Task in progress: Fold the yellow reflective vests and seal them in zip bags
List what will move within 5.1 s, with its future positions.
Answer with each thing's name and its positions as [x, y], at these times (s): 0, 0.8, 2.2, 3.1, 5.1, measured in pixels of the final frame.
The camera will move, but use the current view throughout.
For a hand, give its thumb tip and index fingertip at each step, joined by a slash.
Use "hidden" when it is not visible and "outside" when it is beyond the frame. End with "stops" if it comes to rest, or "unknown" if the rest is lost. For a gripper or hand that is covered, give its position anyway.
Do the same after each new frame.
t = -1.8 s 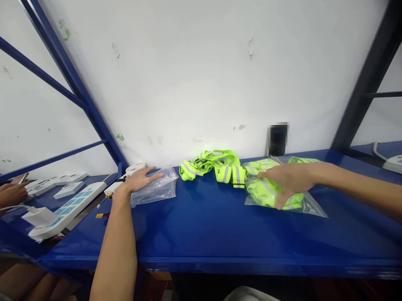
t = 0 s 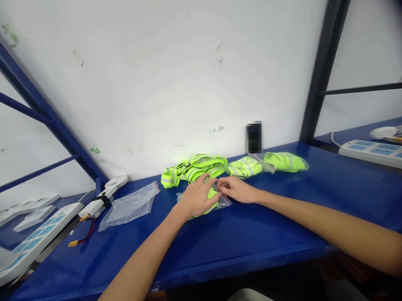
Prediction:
yellow reflective vest: [207, 198] [203, 196] [203, 194] [204, 198] [196, 179]
clear zip bag: [212, 201] [211, 198] [210, 195] [211, 197] [183, 222]
left hand: [220, 193]/[218, 181] [214, 192]/[217, 185] [195, 183]/[193, 191] [212, 189]/[213, 181] [189, 228]/[186, 189]
right hand: [217, 189]/[221, 193] [215, 184]/[218, 191] [218, 186]/[218, 184] [218, 207]/[205, 182] [213, 153]/[220, 155]

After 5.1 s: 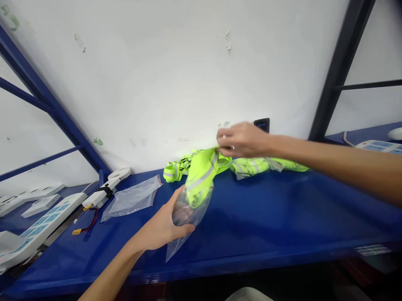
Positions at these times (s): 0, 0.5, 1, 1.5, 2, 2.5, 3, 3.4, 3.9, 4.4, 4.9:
yellow reflective vest: [202, 174] [213, 142] [209, 161] stops
clear zip bag: [187, 217] [132, 188] [140, 192] [132, 196] stops
yellow reflective vest: [250, 166] [250, 166] [250, 166] [248, 174] [207, 177] [209, 183] [195, 192] [194, 194] [197, 194] [203, 189] [199, 191]
clear zip bag: [254, 167] [254, 167] [254, 167] [248, 177] [205, 180] [215, 184] [198, 196] [199, 197] [201, 197] [205, 191] [202, 192]
left hand: [192, 224]/[189, 185] [133, 193]/[135, 163] [146, 190]/[149, 182] [129, 172]/[135, 170] [214, 178]/[214, 170] [210, 187]/[212, 173] [206, 184]/[209, 184] [210, 183]/[210, 189] [210, 184]/[211, 189] [206, 176]/[207, 180] [200, 178]/[199, 179]
right hand: [219, 148]/[226, 150] [204, 84]/[205, 91] [230, 149]/[222, 142] [259, 183]/[248, 167] [210, 191]/[208, 172] [227, 167]/[231, 173] [213, 182]/[216, 191] [212, 185]/[215, 192] [210, 187]/[216, 194] [220, 187]/[222, 185] [210, 192]/[207, 189]

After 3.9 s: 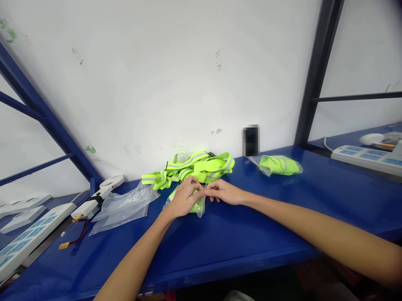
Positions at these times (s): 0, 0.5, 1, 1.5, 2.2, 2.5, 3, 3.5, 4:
yellow reflective vest: [190, 201] [196, 196] [193, 198] [193, 195] [199, 203] [202, 208] [195, 122] [196, 152] [196, 152]
clear zip bag: [193, 204] [198, 198] [196, 200] [197, 196] [199, 203] [192, 217] [104, 201] [133, 203] [121, 209]
yellow reflective vest: [280, 165] [280, 165] [280, 165] [280, 165] [280, 165] [280, 165] [276, 166] [273, 167] [225, 225]
clear zip bag: [276, 165] [276, 165] [276, 165] [276, 165] [276, 165] [276, 165] [276, 165] [268, 167] [218, 232]
left hand: [204, 191]/[204, 195] [199, 183]/[200, 187] [194, 185]/[192, 186] [191, 184]/[194, 181] [196, 193]/[199, 190] [187, 208]/[190, 204] [95, 193]/[102, 190] [131, 204]/[132, 199] [149, 173]/[155, 171]
right hand: [203, 193]/[209, 200] [213, 193]/[215, 191] [203, 199]/[200, 196] [207, 198]/[198, 181] [212, 196]/[213, 199] [224, 194]/[223, 195] [208, 117]/[208, 112] [264, 172]/[262, 158] [236, 240]/[208, 212]

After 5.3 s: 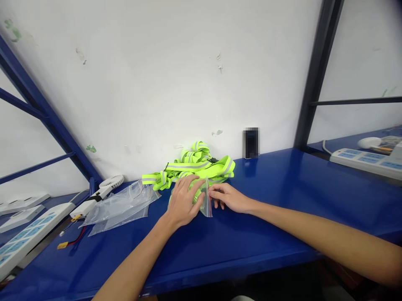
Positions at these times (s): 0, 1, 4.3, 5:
yellow reflective vest: [190, 194] [188, 197] [192, 201] [193, 216]
clear zip bag: [200, 198] [197, 199] [197, 202] [200, 216]
left hand: [202, 194]/[205, 183] [204, 194]/[209, 186] [246, 273]/[270, 248] [190, 238]/[189, 198]
right hand: [207, 192]/[210, 199] [206, 186]/[208, 194] [210, 211]/[203, 190] [213, 217]/[211, 211]

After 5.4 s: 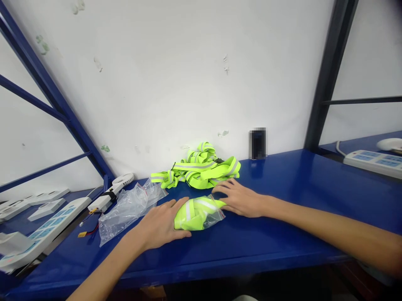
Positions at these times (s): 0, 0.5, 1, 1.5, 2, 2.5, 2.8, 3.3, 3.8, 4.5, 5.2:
yellow reflective vest: [197, 212] [211, 222] [212, 230] [210, 215] [213, 192] [215, 197] [223, 190] [214, 194] [215, 190] [212, 185] [218, 192]
clear zip bag: [201, 215] [119, 201] [130, 207] [134, 206] [129, 209] stops
left hand: [191, 234]/[189, 199] [108, 212]/[107, 185] [132, 192]/[131, 188] [141, 201]/[139, 191] [143, 177]/[139, 178] [200, 198]/[206, 194] [205, 178]/[208, 176] [198, 178]/[201, 181] [201, 188]/[206, 177] [192, 173]/[190, 170] [205, 185]/[209, 174]
right hand: [223, 207]/[220, 206] [260, 185]/[265, 189] [247, 235]/[224, 211] [225, 236]/[208, 213] [223, 183]/[224, 194] [228, 188]/[214, 189] [233, 169]/[224, 172] [218, 177]/[214, 162] [229, 182]/[217, 188] [225, 178]/[225, 158] [230, 186]/[215, 165]

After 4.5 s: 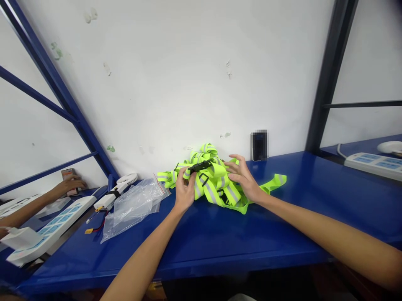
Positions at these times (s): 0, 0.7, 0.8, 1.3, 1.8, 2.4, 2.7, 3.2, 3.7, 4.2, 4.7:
yellow reflective vest: [215, 184] [221, 191] [221, 191] [221, 189] [223, 186] [219, 177] [220, 180] [221, 187] [226, 184] [222, 175] [226, 181]
left hand: [196, 172]/[194, 170] [208, 184]/[212, 174] [209, 187]/[216, 176] [212, 182]/[206, 171] [205, 177]/[208, 168] [211, 182]/[206, 169] [206, 173]/[202, 164] [209, 178]/[209, 167] [213, 182]/[222, 177] [218, 184]/[209, 168] [228, 211]/[229, 185]
right hand: [228, 177]/[227, 158] [232, 185]/[218, 165] [230, 181]/[218, 164] [223, 179]/[213, 168] [226, 178]/[218, 173] [223, 176]/[216, 164] [227, 170]/[219, 159] [226, 166]/[223, 157] [228, 172]/[227, 150] [237, 167]/[231, 163] [239, 164]/[231, 160]

